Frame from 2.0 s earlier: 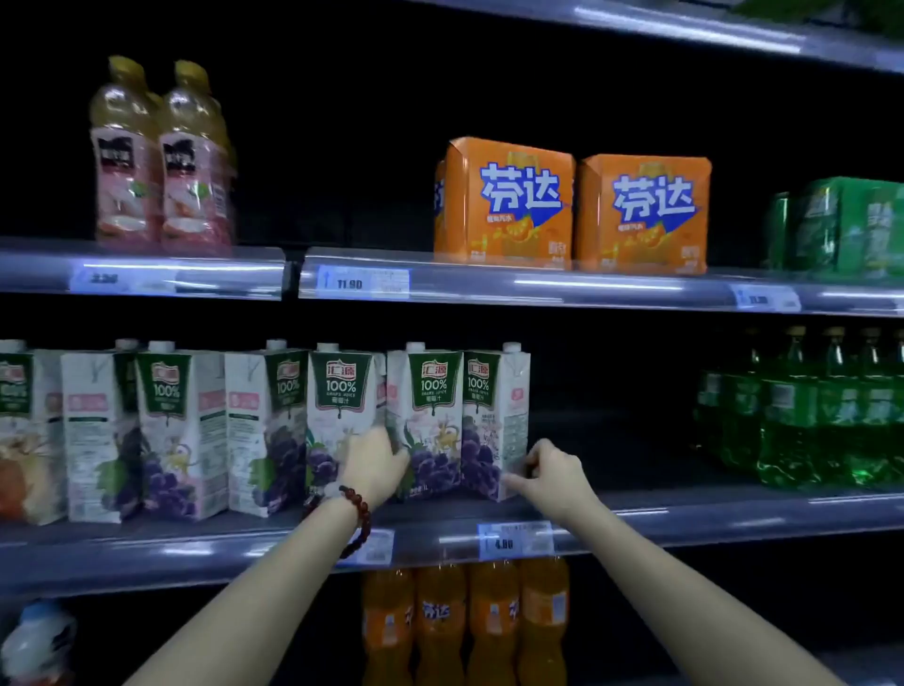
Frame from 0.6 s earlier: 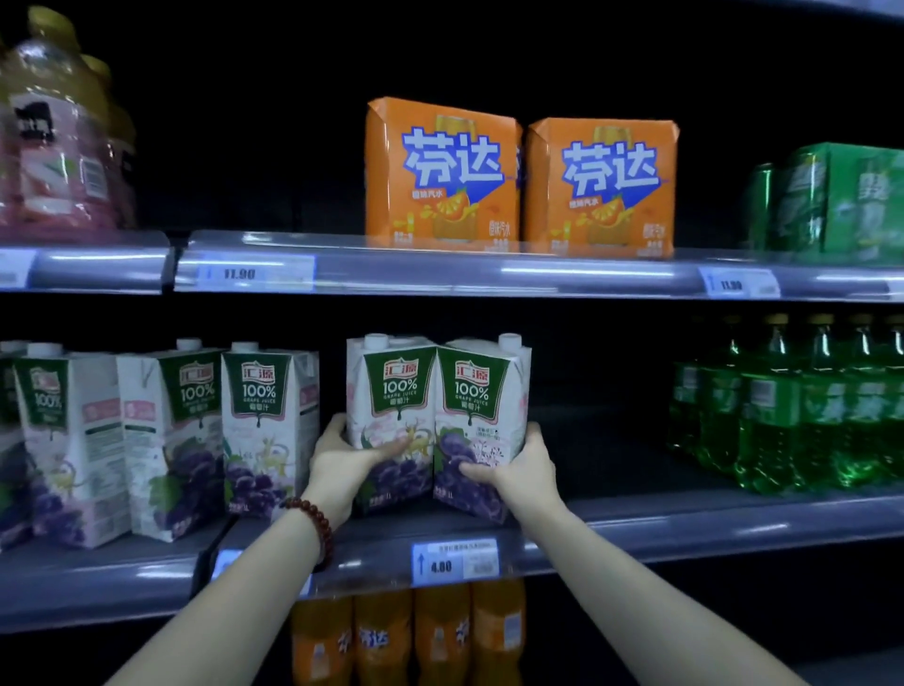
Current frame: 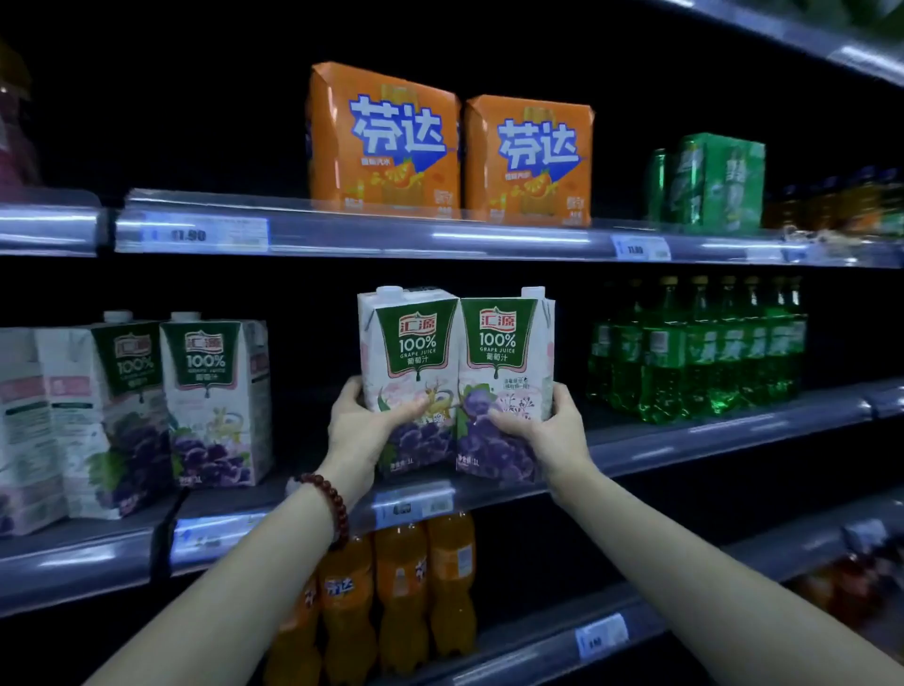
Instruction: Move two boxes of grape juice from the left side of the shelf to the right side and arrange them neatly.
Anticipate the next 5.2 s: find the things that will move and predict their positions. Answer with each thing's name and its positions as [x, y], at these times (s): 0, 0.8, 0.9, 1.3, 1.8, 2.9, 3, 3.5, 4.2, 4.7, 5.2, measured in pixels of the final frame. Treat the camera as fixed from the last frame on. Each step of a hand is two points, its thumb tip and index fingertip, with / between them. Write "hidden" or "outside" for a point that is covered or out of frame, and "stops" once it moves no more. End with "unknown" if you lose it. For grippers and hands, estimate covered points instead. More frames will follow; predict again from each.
grape juice carton with deer picture: [410, 379] [871, 455] outside outside outside [873, 330] [863, 332] [852, 342] [862, 346] stops
grape juice carton: [504, 388] outside outside outside outside [897, 331] [884, 332] [870, 343] [856, 347] stops
left hand: [430, 405]/[393, 380] outside/[835, 452] outside/[883, 467] outside outside [898, 327]/[856, 335] [900, 327]/[835, 334] [879, 341]/[830, 341] [893, 349]/[846, 351] [884, 370]/[873, 366] [873, 428]/[869, 430]
right hand: [485, 419]/[519, 388] outside outside outside outside outside outside outside/[890, 334] outside/[886, 346] outside [873, 415]/[877, 413]

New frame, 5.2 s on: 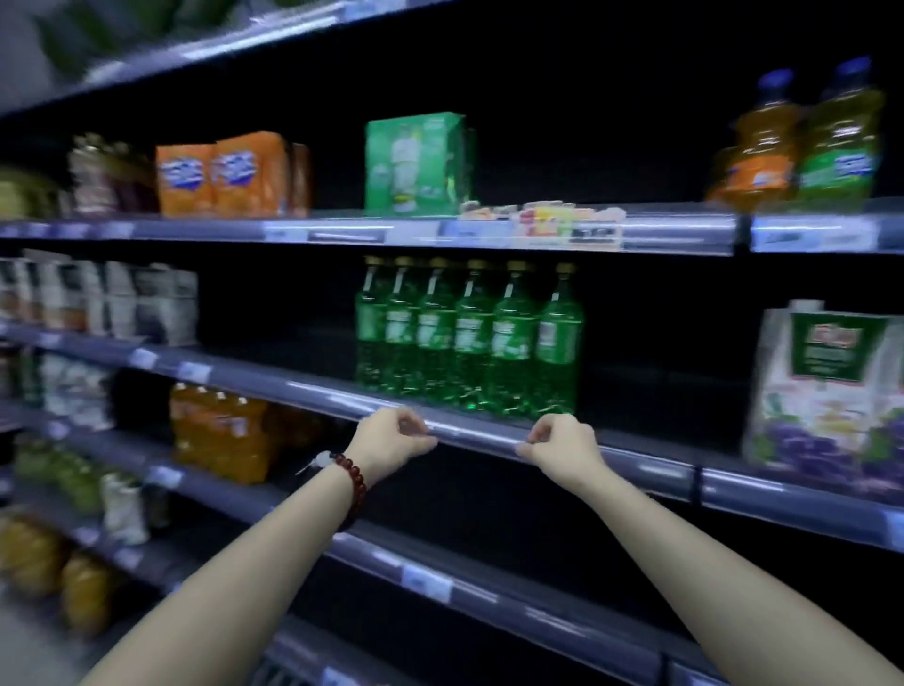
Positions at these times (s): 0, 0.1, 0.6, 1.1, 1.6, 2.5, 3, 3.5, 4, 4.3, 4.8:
grape juice carton: [158, 303] [158, 303] [158, 303] [158, 303] [158, 303] [155, 304] [158, 305] [150, 302] [190, 341] [233, 369] [352, 416]
grape juice carton with deer picture: [181, 307] [181, 307] [181, 307] [181, 307] [181, 307] [178, 308] [174, 305] [165, 307] [199, 347] [244, 394] [355, 493]
left hand: [436, 439]/[426, 437] [376, 437]/[366, 434] [168, 422]/[159, 425] [90, 365]/[85, 369] [89, 342]/[85, 345] [158, 309]/[141, 309] [155, 312]/[151, 306] [136, 314]/[145, 302] [169, 348]/[188, 341] [205, 374]/[240, 366] [326, 425]/[361, 412]
right hand: [514, 446]/[527, 448] [449, 442]/[462, 445] [239, 416]/[248, 419] [153, 360]/[160, 364] [156, 339]/[166, 340] [161, 322]/[194, 314] [164, 321]/[187, 308] [151, 323]/[177, 310] [178, 363]/[211, 352] [220, 416]/[256, 405] [309, 503]/[387, 517]

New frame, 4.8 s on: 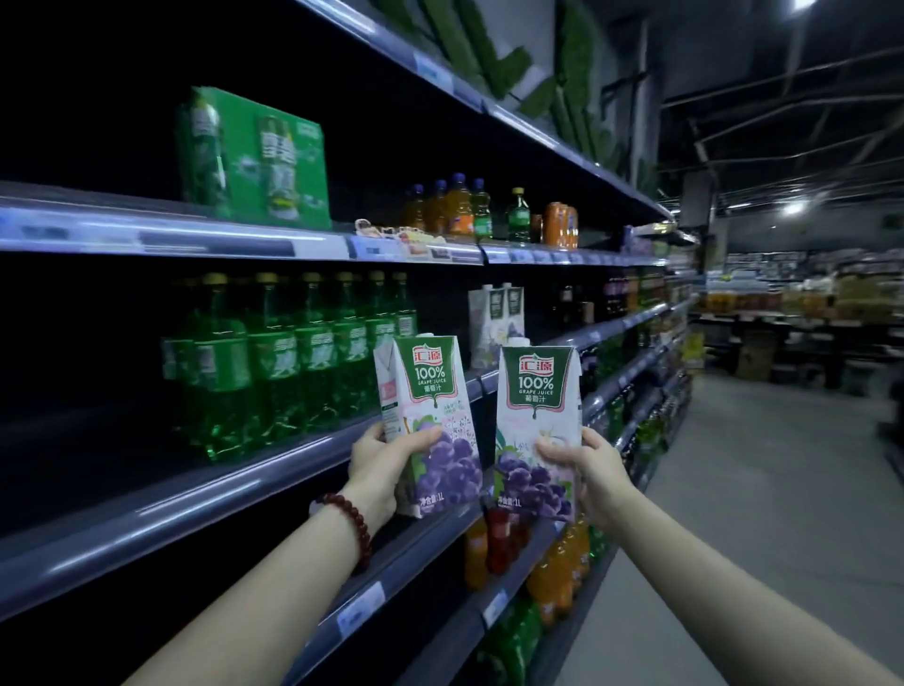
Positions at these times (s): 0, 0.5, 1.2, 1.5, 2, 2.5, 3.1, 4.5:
grape juice carton: [429, 424] [503, 378] [572, 348] [568, 330] [550, 308] [541, 310] [542, 313] [551, 313]
grape juice carton with deer picture: [538, 431] [574, 376] [615, 344] [606, 327] [582, 304] [557, 304] [561, 308] [575, 309]
left hand: [443, 434]/[419, 421] [513, 387]/[499, 379] [579, 354]/[565, 351] [572, 336]/[555, 334] [554, 314]/[540, 315] [537, 317]/[522, 314] [534, 318]/[506, 318] [508, 369]/[510, 362]
right hand: [532, 458]/[543, 435] [571, 391]/[585, 382] [614, 357]/[618, 350] [603, 340]/[605, 335] [580, 315]/[578, 310] [550, 316]/[547, 311] [548, 324]/[536, 323] [529, 360]/[527, 364]

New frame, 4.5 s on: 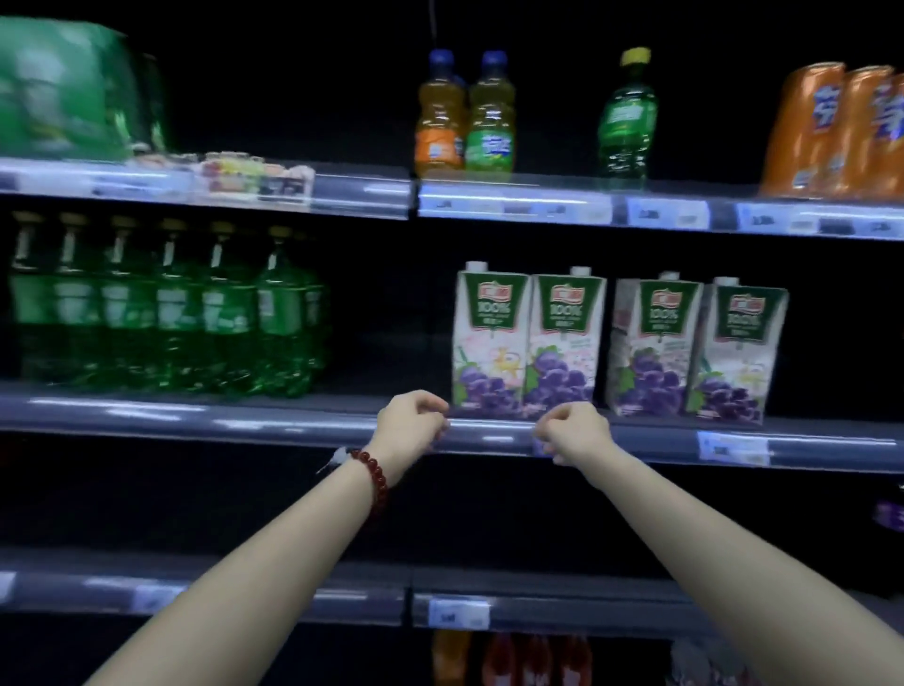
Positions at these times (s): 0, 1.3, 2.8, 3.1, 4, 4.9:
left hand: [440, 424]/[449, 414] outside outside outside outside outside
right hand: [541, 428]/[538, 435] outside outside outside outside outside

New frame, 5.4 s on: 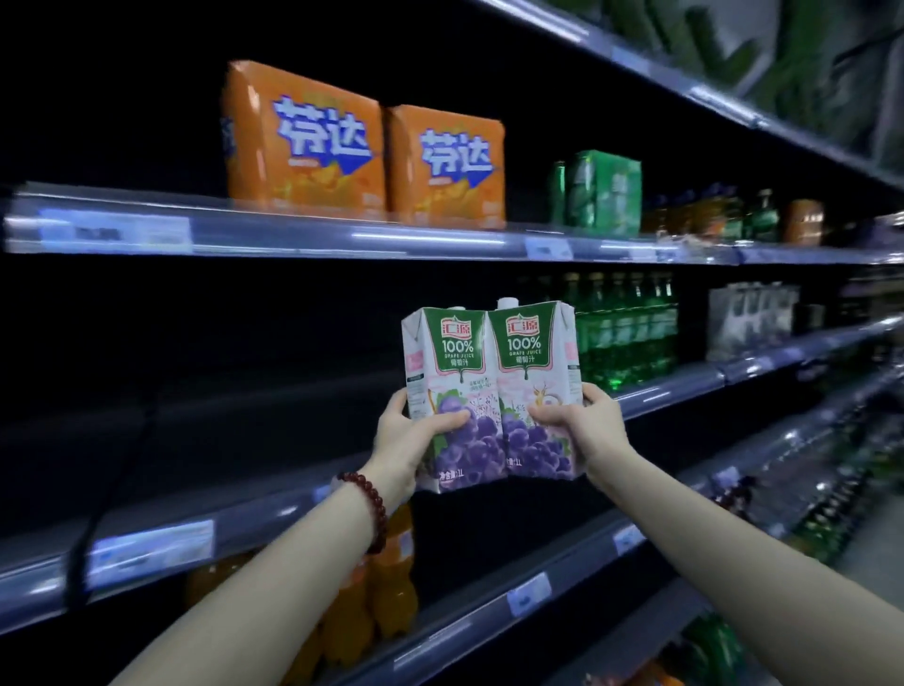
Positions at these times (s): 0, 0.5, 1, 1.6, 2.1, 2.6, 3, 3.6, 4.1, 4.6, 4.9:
grape juice carton: [455, 399] [650, 393] [742, 358] [833, 356] [847, 343] [832, 322] [826, 309] [808, 307] [807, 307] stops
grape juice carton with deer picture: [537, 390] [734, 396] [815, 364] outside outside [881, 321] [861, 309] [822, 303] [802, 309] stops
left hand: [470, 419]/[439, 392] [667, 410]/[627, 385] [756, 368]/[723, 350] [848, 363]/[814, 351] [858, 348]/[820, 338] [844, 326]/[804, 316] [836, 315]/[809, 306] [812, 311]/[781, 303] [799, 314]/[794, 308] [796, 317]/[795, 325] [796, 316]/[783, 328]
right hand: [525, 417]/[546, 395] [724, 422]/[738, 403] [808, 384]/[827, 370] [900, 386]/outside outside [876, 334]/[881, 326] [856, 321]/[858, 315] [817, 314]/[816, 308] [801, 318]/[795, 309] stops

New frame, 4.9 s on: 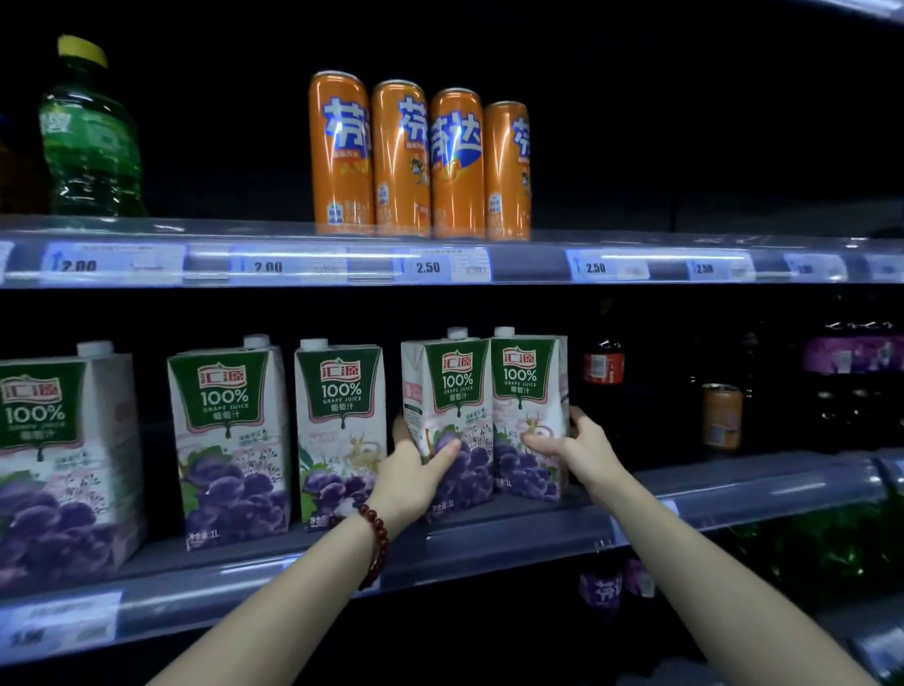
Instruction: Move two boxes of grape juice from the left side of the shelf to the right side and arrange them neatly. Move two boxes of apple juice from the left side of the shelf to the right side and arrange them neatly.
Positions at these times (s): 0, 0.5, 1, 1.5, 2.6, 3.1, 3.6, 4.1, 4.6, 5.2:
left hand: [458, 438]/[438, 464] [404, 475]/[408, 467] [167, 522]/[185, 524] outside unknown
right hand: [520, 445]/[545, 416] [543, 451]/[568, 435] [289, 530]/[292, 520] outside unknown

